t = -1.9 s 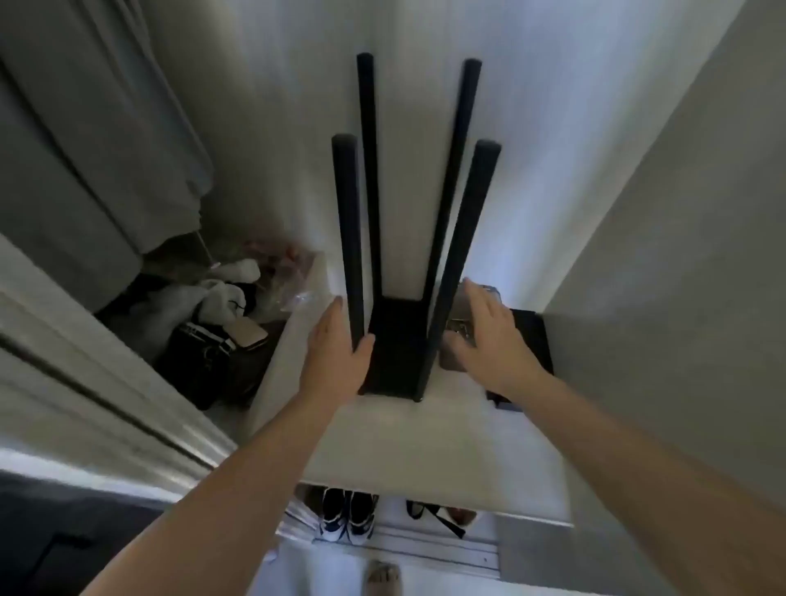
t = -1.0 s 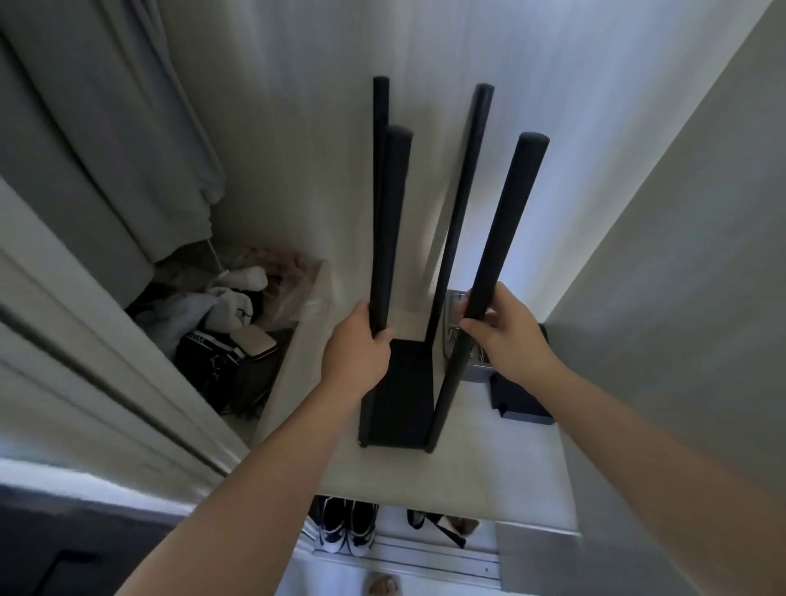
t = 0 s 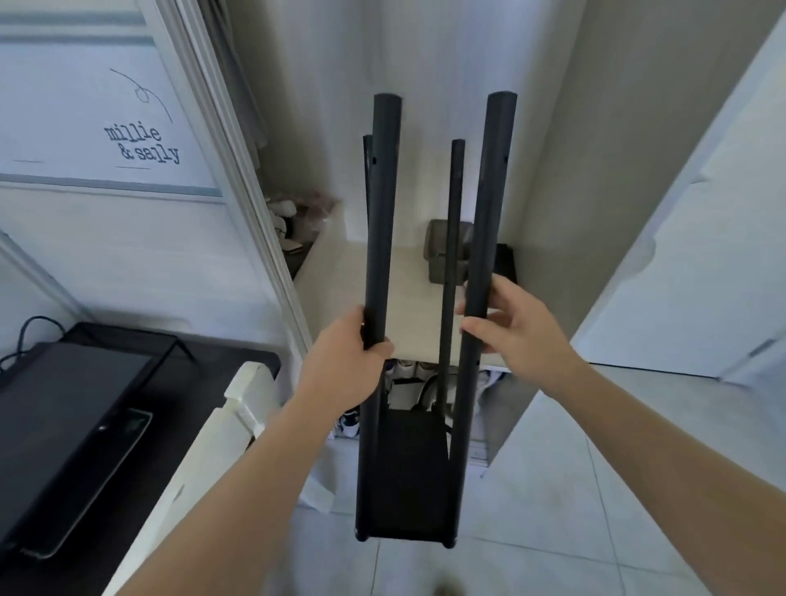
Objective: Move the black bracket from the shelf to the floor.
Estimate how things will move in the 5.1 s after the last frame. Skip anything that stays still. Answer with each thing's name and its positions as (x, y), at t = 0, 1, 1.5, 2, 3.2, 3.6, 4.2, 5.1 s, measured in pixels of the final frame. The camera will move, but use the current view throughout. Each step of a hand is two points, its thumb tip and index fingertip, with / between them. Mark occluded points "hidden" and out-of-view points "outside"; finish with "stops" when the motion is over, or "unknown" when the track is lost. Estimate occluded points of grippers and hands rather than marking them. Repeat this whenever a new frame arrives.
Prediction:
black four-legged bracket: (411, 449) outside outside outside outside outside outside outside
left hand: (388, 338)/(382, 322) outside outside outside outside outside outside outside/(605, 595)
right hand: (461, 320)/(458, 289) outside outside outside outside outside outside outside

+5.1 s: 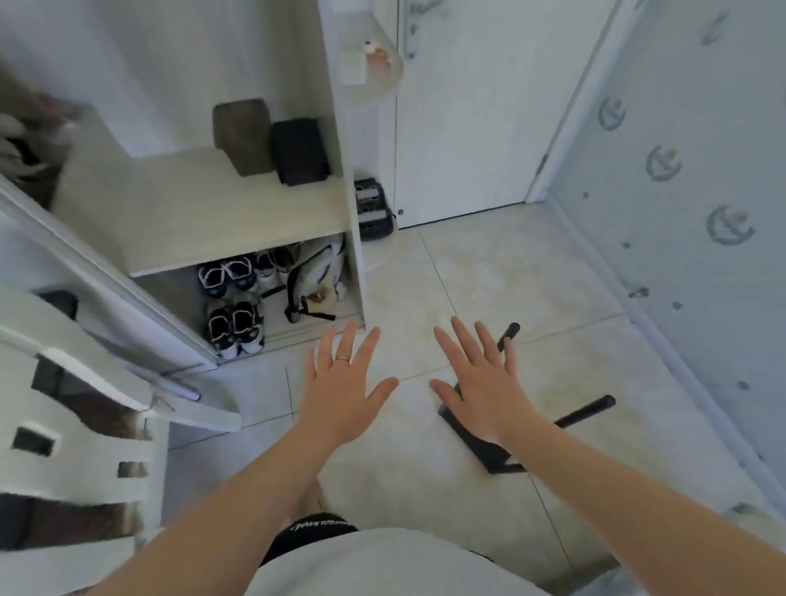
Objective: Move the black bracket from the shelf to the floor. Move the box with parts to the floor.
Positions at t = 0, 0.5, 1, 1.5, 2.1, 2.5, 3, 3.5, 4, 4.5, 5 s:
translucent box with parts: (243, 136) (243, 136) (243, 136) (243, 136) (243, 128) (233, 136) (212, 176) (217, 234) (275, 282) (413, 401) (509, 545)
left hand: (393, 375)/(372, 327) (198, 277)/(188, 245) (196, 215)/(179, 194) (218, 171)/(205, 171) (226, 140)/(227, 149) (208, 144)/(207, 149) (165, 179)/(163, 182) (139, 221)/(138, 218) (215, 250)/(219, 256) (363, 364)/(362, 362) (467, 498)/(464, 495)
right hand: (432, 375)/(440, 324) (264, 278)/(270, 236) (232, 193)/(236, 161) (244, 142)/(254, 125) (250, 134)/(260, 133) (241, 134)/(241, 138) (234, 133)/(247, 129) (246, 196)/(253, 198) (318, 285)/(314, 282) (447, 445)/(453, 443) outside

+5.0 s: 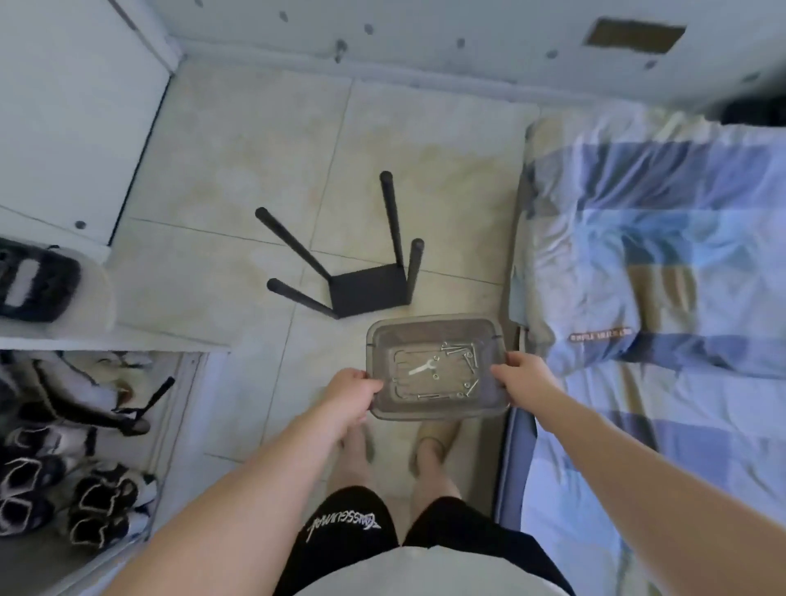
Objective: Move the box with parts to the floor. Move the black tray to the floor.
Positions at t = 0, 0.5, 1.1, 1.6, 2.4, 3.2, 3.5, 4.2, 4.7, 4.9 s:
translucent box with parts: (437, 367) (435, 353) (431, 342) stops
left hand: (379, 387)/(373, 390) (409, 350)/(402, 351) (412, 343)/(400, 336) (432, 359)/(418, 348) (305, 408)/(259, 352) outside outside outside outside outside
right hand: (493, 373)/(495, 372) (467, 356)/(474, 355) (457, 348)/(464, 347) (474, 368)/(484, 350) (401, 378)/(384, 315) outside outside outside outside outside

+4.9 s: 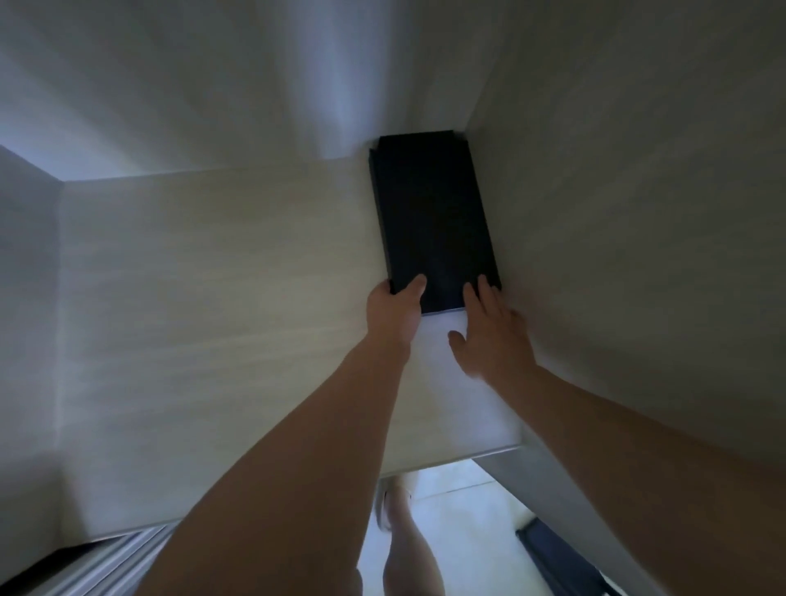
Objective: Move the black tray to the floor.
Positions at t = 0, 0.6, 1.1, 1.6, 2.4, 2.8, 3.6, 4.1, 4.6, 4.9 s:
black notched tray: (435, 221) (435, 227) (402, 337) (418, 513) outside outside (450, 561) outside (496, 567) (500, 579)
black notched tray: (436, 229) (435, 235) (405, 365) (428, 586) outside outside (456, 594) outside (500, 589) outside
left hand: (418, 278)/(416, 283) (418, 280)/(402, 278) (355, 410)/(359, 405) outside/(359, 590) outside outside outside/(433, 585) outside outside outside
right hand: (450, 327)/(471, 277) (454, 323)/(476, 285) (475, 388)/(502, 361) outside/(487, 578) outside outside outside/(476, 595) outside outside/(521, 589) outside

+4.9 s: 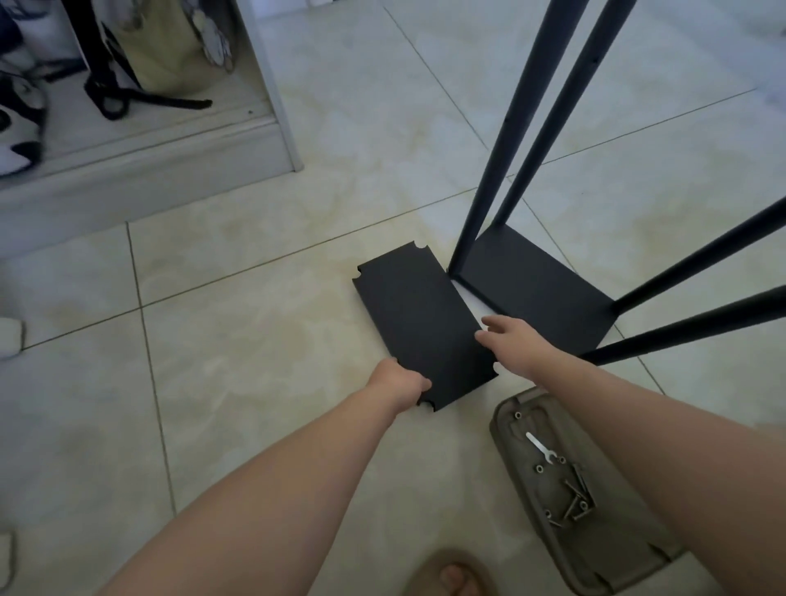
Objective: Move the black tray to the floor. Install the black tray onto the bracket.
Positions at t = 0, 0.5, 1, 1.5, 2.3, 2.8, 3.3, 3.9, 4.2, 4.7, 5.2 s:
black four-legged bracket: (536, 289) (536, 289) (540, 285) (551, 263) (253, 368) (203, 403) (210, 400) (233, 367) (235, 366) (252, 358) (252, 358)
left hand: (424, 382)/(411, 372) (541, 198)/(474, 149) outside outside unknown
right hand: (477, 332)/(480, 320) (766, 349)/outside outside outside unknown

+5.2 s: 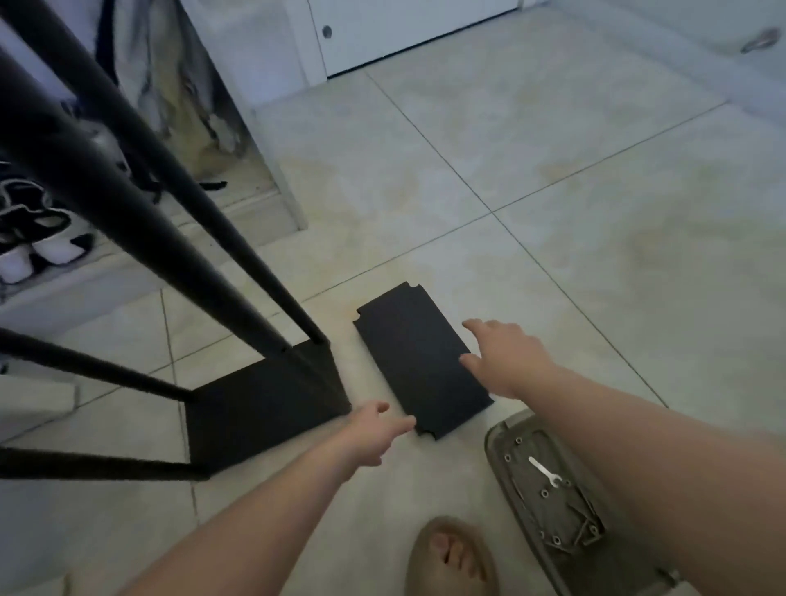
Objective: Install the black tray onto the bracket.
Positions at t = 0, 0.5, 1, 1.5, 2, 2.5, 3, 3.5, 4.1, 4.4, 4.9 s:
black notched tray: (421, 359) (423, 357) (468, 321) hidden hidden hidden hidden hidden hidden hidden hidden
left hand: (414, 417)/(385, 403) (410, 387)/(403, 380) (425, 357)/(412, 324) unknown
right hand: (461, 349)/(465, 318) (439, 347)/(450, 331) (513, 312)/(511, 313) unknown

